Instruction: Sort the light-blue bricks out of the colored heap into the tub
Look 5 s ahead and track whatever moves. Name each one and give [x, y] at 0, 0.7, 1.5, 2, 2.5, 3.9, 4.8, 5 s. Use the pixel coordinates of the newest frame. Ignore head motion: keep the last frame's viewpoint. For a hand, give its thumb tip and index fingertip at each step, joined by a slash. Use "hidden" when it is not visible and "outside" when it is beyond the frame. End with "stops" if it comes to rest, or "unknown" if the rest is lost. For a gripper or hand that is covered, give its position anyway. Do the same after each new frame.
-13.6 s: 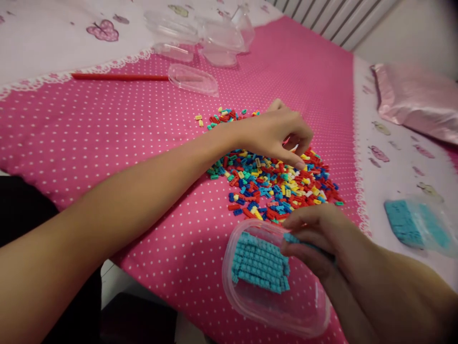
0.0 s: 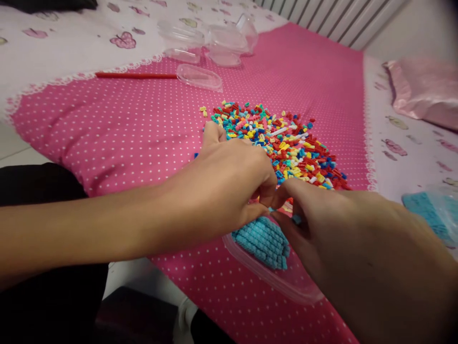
small light-blue brick: [270, 209] [262, 211] [255, 210] [253, 210] hidden [264, 214] [264, 209] [264, 209]
small light-blue brick: [296, 219] [290, 225] [283, 220] [282, 222] hidden [301, 233] hidden hidden
left hand: [260, 201]/[254, 209] [250, 266]/[252, 209] [237, 233]/[242, 213] [236, 226]/[243, 214] [238, 224]/[238, 214] [241, 271]/[279, 191] [236, 275]/[276, 202] [236, 277]/[271, 209]
right hand: [296, 218]/[291, 217] [309, 230]/[284, 224] [293, 217]/[279, 223] [286, 216]/[279, 228] unknown

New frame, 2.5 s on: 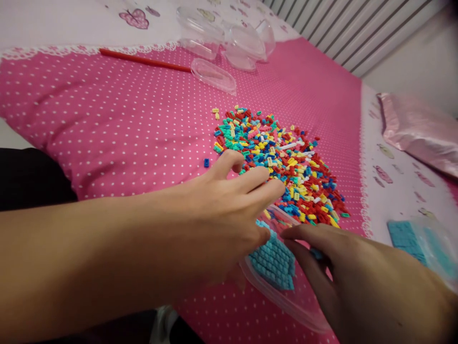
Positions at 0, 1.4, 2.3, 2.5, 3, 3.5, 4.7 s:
small light-blue brick: hidden [278, 237] [272, 221] stops
small light-blue brick: hidden [312, 259] hidden hidden [350, 220] hidden [285, 235]
left hand: [249, 243]/[248, 231] [255, 301]/[300, 215] [250, 307]/[294, 226] [251, 309]/[289, 233] [241, 303]/[282, 251] [236, 281]/[282, 245] [235, 282]/[281, 234]

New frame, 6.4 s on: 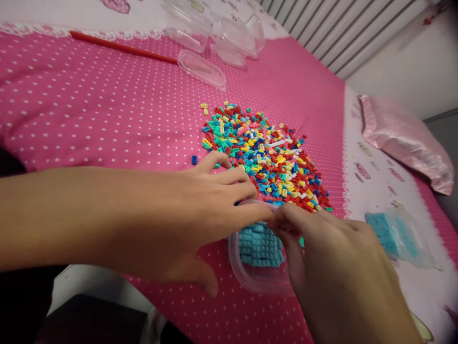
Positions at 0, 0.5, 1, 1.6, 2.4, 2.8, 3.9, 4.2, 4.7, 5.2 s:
small light-blue brick: hidden hidden hidden hidden [313, 161] [308, 170] hidden hidden hidden hidden
left hand: [214, 272]/[274, 230] [241, 147]/[244, 137] [253, 157]/[263, 143] [268, 135]/[264, 137] [312, 164]/[307, 164] [310, 177]/[300, 171] [303, 167]/[291, 169] [303, 171]/[293, 171] [303, 167]/[290, 170] [301, 167]/[290, 168]
right hand: [288, 233]/[272, 228] [312, 199]/[302, 196] [315, 168]/[310, 156] [327, 162]/[316, 155] [310, 160]/[313, 164] [308, 172]/[310, 170] [278, 231]/[276, 230] [277, 231]/[268, 224] [280, 233]/[271, 228] [287, 237]/[275, 231]

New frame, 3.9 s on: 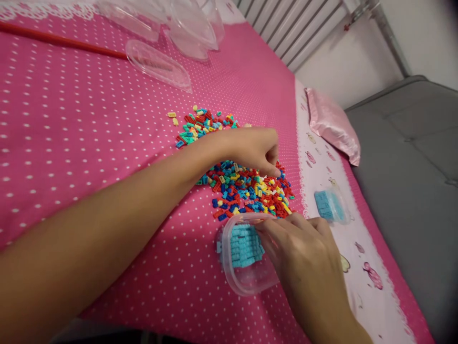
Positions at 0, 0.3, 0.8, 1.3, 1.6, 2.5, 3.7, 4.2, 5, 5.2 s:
left hand: [274, 175]/[265, 177] [274, 178]/[266, 178] [274, 175]/[264, 177] [273, 175]/[263, 175] [272, 175]/[263, 177] [253, 143]/[249, 152] [258, 144]/[253, 144] [256, 147]/[250, 147] [260, 142]/[253, 142] [260, 142]/[253, 142]
right hand: [261, 233]/[260, 233] [260, 232]/[253, 228] [263, 234]/[255, 231] [268, 237]/[258, 233] [268, 235]/[262, 236] [299, 189]/[294, 186] [285, 162]/[285, 161] [278, 163]/[278, 162] [322, 159]/[310, 156] [318, 157]/[305, 156]

